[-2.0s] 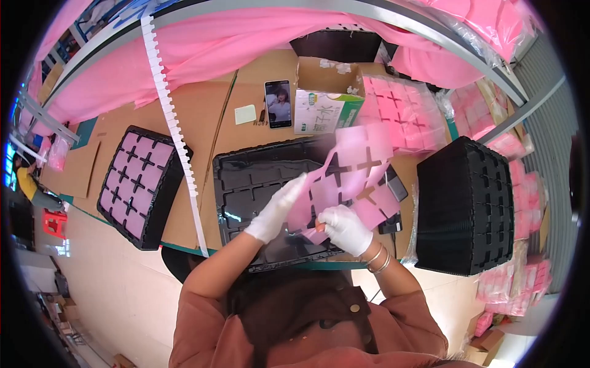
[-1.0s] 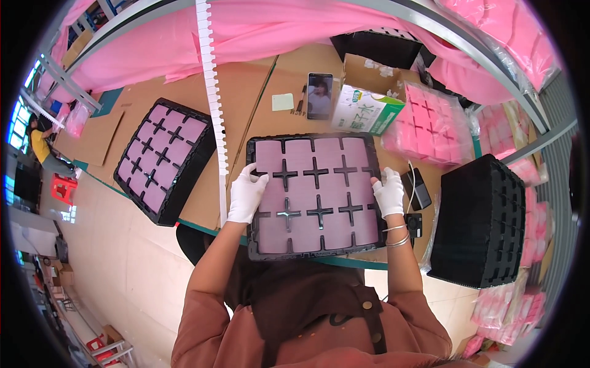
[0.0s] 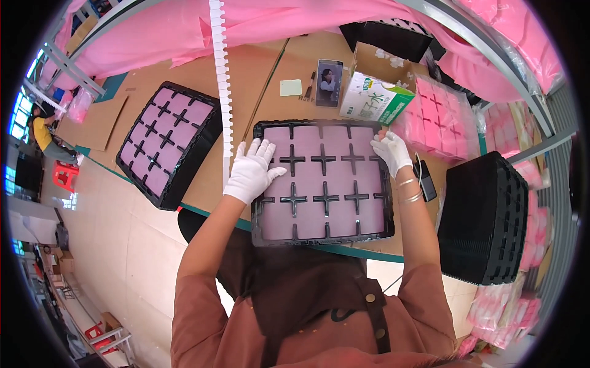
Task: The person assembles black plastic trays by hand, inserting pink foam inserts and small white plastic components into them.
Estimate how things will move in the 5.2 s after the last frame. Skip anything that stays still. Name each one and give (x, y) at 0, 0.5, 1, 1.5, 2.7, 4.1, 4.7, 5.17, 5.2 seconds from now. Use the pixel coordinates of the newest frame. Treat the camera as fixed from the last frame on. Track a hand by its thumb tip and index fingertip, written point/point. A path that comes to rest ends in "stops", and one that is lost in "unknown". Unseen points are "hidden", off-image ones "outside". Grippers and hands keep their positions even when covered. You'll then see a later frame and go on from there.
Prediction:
pink foam insert sheet: (324, 179) (324, 180) (325, 177) (162, 149) (163, 138) stops
black plastic tray: (324, 181) (324, 181) (322, 183) (162, 151) (164, 139) stops
long white strip of tabs: (224, 97) (224, 97) (224, 97) (224, 97) (212, 98) (202, 102) (230, 86) (251, 78) (252, 78)
small white tab: hidden hidden hidden hidden (251, 172) (266, 147) hidden hidden hidden
left hand: (282, 169)/(272, 144) (282, 218)/(274, 193) (262, 214)/(253, 206) (145, 234)/(141, 228) (242, 164)/(246, 165) (232, 143)/(237, 144) (266, 143)/(269, 152) (283, 130)/(285, 135) (284, 129)/(286, 135)
right hand: (379, 139)/(378, 135) (367, 210)/(369, 186) (393, 194)/(396, 191) (296, 177)/(297, 152) (256, 175)/(258, 175) (278, 213)/(278, 209) (276, 163)/(277, 160) (297, 156)/(300, 152) (298, 154)/(301, 151)

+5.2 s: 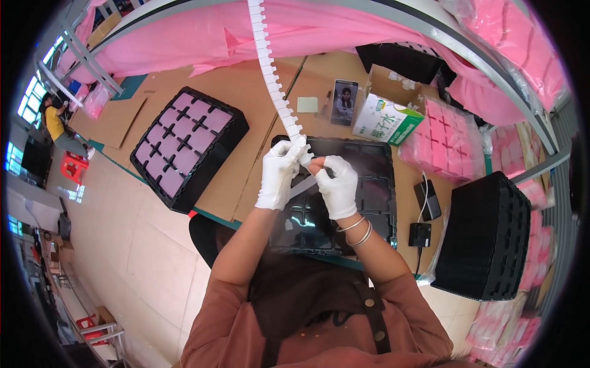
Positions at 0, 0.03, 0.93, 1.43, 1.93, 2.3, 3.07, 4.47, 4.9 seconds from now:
long white strip of tabs: (276, 94) (276, 94) (259, 94) (263, 99) (254, 103) (256, 104) (274, 92) (248, 133) (248, 133)
left hand: (302, 145)/(303, 150) (302, 144)/(304, 150) (292, 147)/(292, 150) (294, 153)/(292, 161) (284, 152)/(283, 161) (283, 157)/(281, 166) (292, 146)/(293, 156) (281, 220)/(272, 209) (282, 221)/(275, 210)
right hand: (313, 170)/(316, 167) (314, 169)/(317, 165) (406, 104)/(406, 102) (308, 167)/(314, 164) (331, 172)/(342, 173) (378, 158)/(383, 153) (300, 166)/(300, 164) (384, 227)/(382, 225) (381, 225)/(380, 225)

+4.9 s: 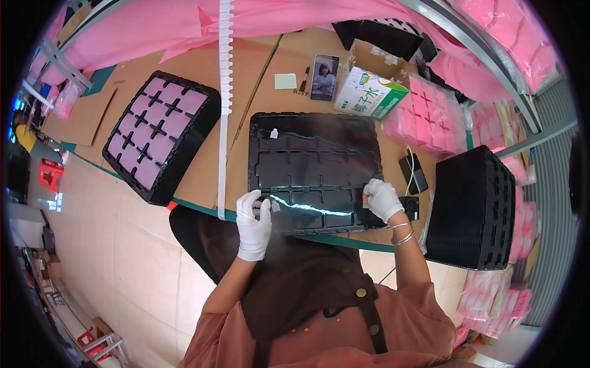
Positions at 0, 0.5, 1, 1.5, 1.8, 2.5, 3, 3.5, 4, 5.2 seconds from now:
right hand: (369, 200)/(368, 200) (372, 202)/(372, 199) (372, 207)/(371, 205) (376, 208)/(376, 206) (319, 158)/(314, 157) (285, 131)/(287, 131) (292, 200)/(288, 202) (289, 208)/(289, 208) (390, 69)/(387, 67) (436, 127)/(436, 124)

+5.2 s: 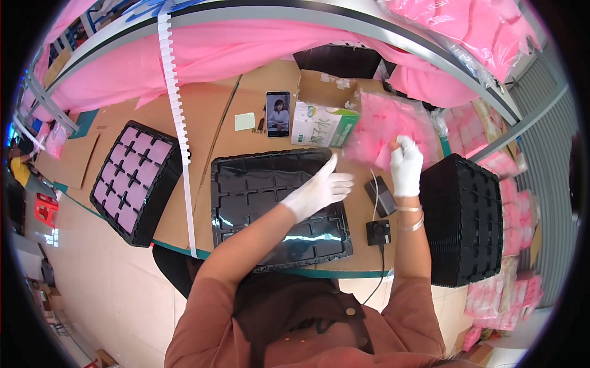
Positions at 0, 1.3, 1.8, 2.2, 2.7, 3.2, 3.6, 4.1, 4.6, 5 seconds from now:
pink foam insert sheet: (387, 133) (271, 211) (259, 212) (253, 212) (279, 210) stops
left hand: (332, 161)/(349, 178) (230, 208)/(215, 194) (213, 211)/(200, 198) (206, 212)/(195, 199) (232, 206)/(222, 193) (228, 205)/(216, 192) (237, 207)/(224, 190) (241, 205)/(232, 185) (245, 245)/(233, 226) (229, 242)/(216, 232)
right hand: (393, 146)/(392, 144) (328, 216)/(339, 206) (311, 213)/(328, 205) (303, 211)/(315, 208) (335, 205)/(341, 207) (336, 200)/(341, 195) (337, 180)/(337, 173) (328, 171)/(327, 171) (327, 234)/(324, 212) (346, 212)/(353, 205)

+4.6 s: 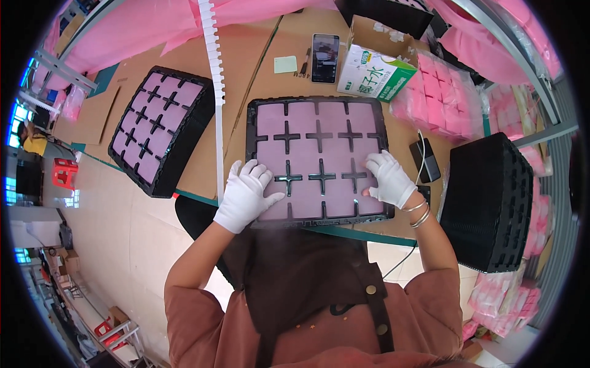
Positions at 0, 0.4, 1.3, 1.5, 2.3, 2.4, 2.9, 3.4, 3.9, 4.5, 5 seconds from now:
black plastic tray: (320, 160) (321, 157) (147, 137) (156, 129) stops
pink foam insert sheet: (321, 158) (322, 155) (147, 135) (155, 127) stops
long white strip of tabs: (219, 99) (219, 99) (219, 99) (219, 99) (214, 57) (206, 66) (195, 80) (227, 68) (206, 82) (238, 57) (223, 69)
small white tab: hidden hidden hidden hidden (245, 121) (251, 127) (267, 112) (269, 116) stops
small white tab: hidden hidden hidden hidden hidden hidden hidden (238, 114) (269, 202) (269, 198) (269, 198)
small white tab: hidden hidden hidden hidden hidden hidden hidden hidden hidden (250, 102) (360, 120)
left hand: (279, 197)/(267, 176) (261, 193)/(247, 182) (134, 199)/(130, 197) (142, 177)/(139, 179) (244, 101)/(247, 106) (233, 97)/(236, 103) (211, 103)/(217, 108) (234, 91)/(239, 99) (214, 96)/(219, 104) (245, 77)/(251, 89) (226, 84)/(232, 82)
right hand: (368, 192)/(367, 167) (387, 172)/(394, 166) (272, 157)/(274, 137) (240, 136)/(242, 127) (253, 127)/(257, 125) (255, 125)/(259, 122) (267, 115)/(271, 107) (242, 118)/(246, 116) (274, 198)/(275, 194) (253, 109)/(256, 107) (362, 120)/(365, 117)

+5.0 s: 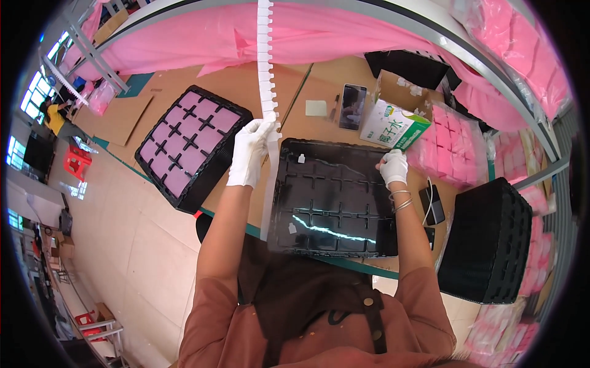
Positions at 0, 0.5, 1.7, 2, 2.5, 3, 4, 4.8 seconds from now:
long white strip of tabs: (269, 106) (287, 94) (265, 121) stops
small white tab: (301, 158) (301, 158) (301, 158) (301, 158) (301, 158) (301, 158) (306, 157) (301, 200)
small white tab: hidden (301, 129) (382, 231) (381, 233) (382, 234) hidden hidden hidden
left hand: (273, 121)/(276, 120) (295, 117)/(300, 125) (282, 222)/(275, 211) (280, 223)/(274, 213) (280, 222)/(275, 214) (285, 224)/(280, 214) (289, 225)/(286, 216) (281, 224)/(281, 218)
right hand: (380, 165)/(384, 163) (298, 135)/(299, 131) (390, 233)/(389, 227) (387, 232)/(387, 229) (390, 230)/(389, 232) (386, 164)/(386, 162) (313, 153)/(313, 153) (315, 194)/(312, 195)

